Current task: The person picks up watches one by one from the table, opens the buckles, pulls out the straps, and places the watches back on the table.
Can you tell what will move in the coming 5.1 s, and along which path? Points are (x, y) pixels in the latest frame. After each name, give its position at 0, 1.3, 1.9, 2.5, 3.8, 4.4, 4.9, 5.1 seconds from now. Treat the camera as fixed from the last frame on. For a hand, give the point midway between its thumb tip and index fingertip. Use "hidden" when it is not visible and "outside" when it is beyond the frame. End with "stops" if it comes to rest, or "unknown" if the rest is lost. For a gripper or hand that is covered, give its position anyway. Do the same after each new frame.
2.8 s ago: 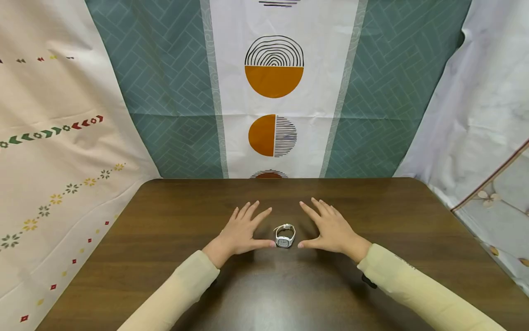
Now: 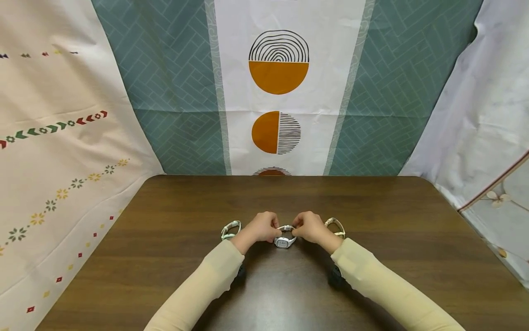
white wristwatch: (285, 236) (287, 222) (291, 222) stops
left hand: (276, 233) (280, 218) (285, 217) (293, 215) (286, 220) stops
right hand: (292, 231) (291, 215) (294, 213) (293, 216) (295, 215) stops

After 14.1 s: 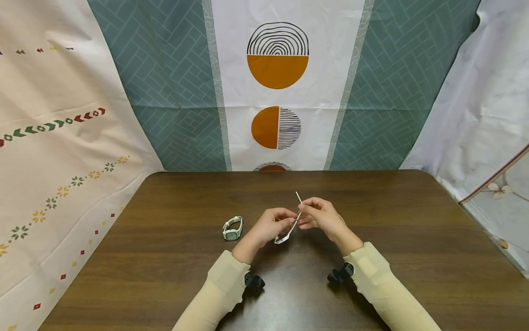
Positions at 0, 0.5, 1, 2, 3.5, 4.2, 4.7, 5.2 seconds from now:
left hand: (293, 220) (292, 221) (290, 221) (285, 215) (277, 208) (270, 204) (269, 207) (269, 209)
right hand: (297, 208) (296, 209) (294, 210) (289, 218) (289, 221) (293, 217) stops

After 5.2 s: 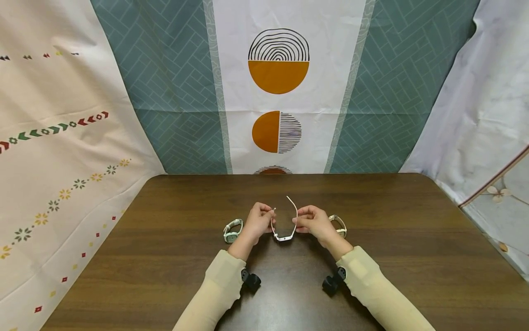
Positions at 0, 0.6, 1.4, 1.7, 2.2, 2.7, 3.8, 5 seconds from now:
left hand: (270, 212) (270, 215) (272, 214) (270, 215) (270, 214) (263, 205) (225, 217) (231, 221)
right hand: (294, 217) (293, 216) (296, 213) (296, 213) (296, 212) (294, 205) (240, 214) (237, 221)

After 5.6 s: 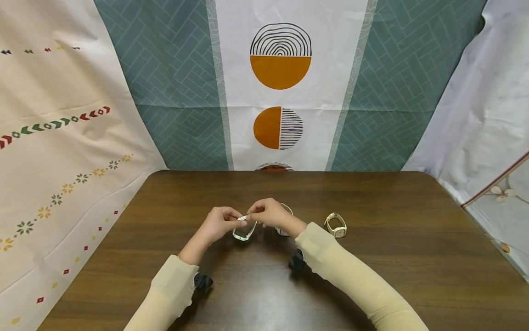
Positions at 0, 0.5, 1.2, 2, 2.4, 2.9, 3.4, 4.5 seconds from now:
right hand: (244, 218) (250, 220) (251, 218) (250, 210) (250, 209) (251, 206) (249, 206) (254, 212)

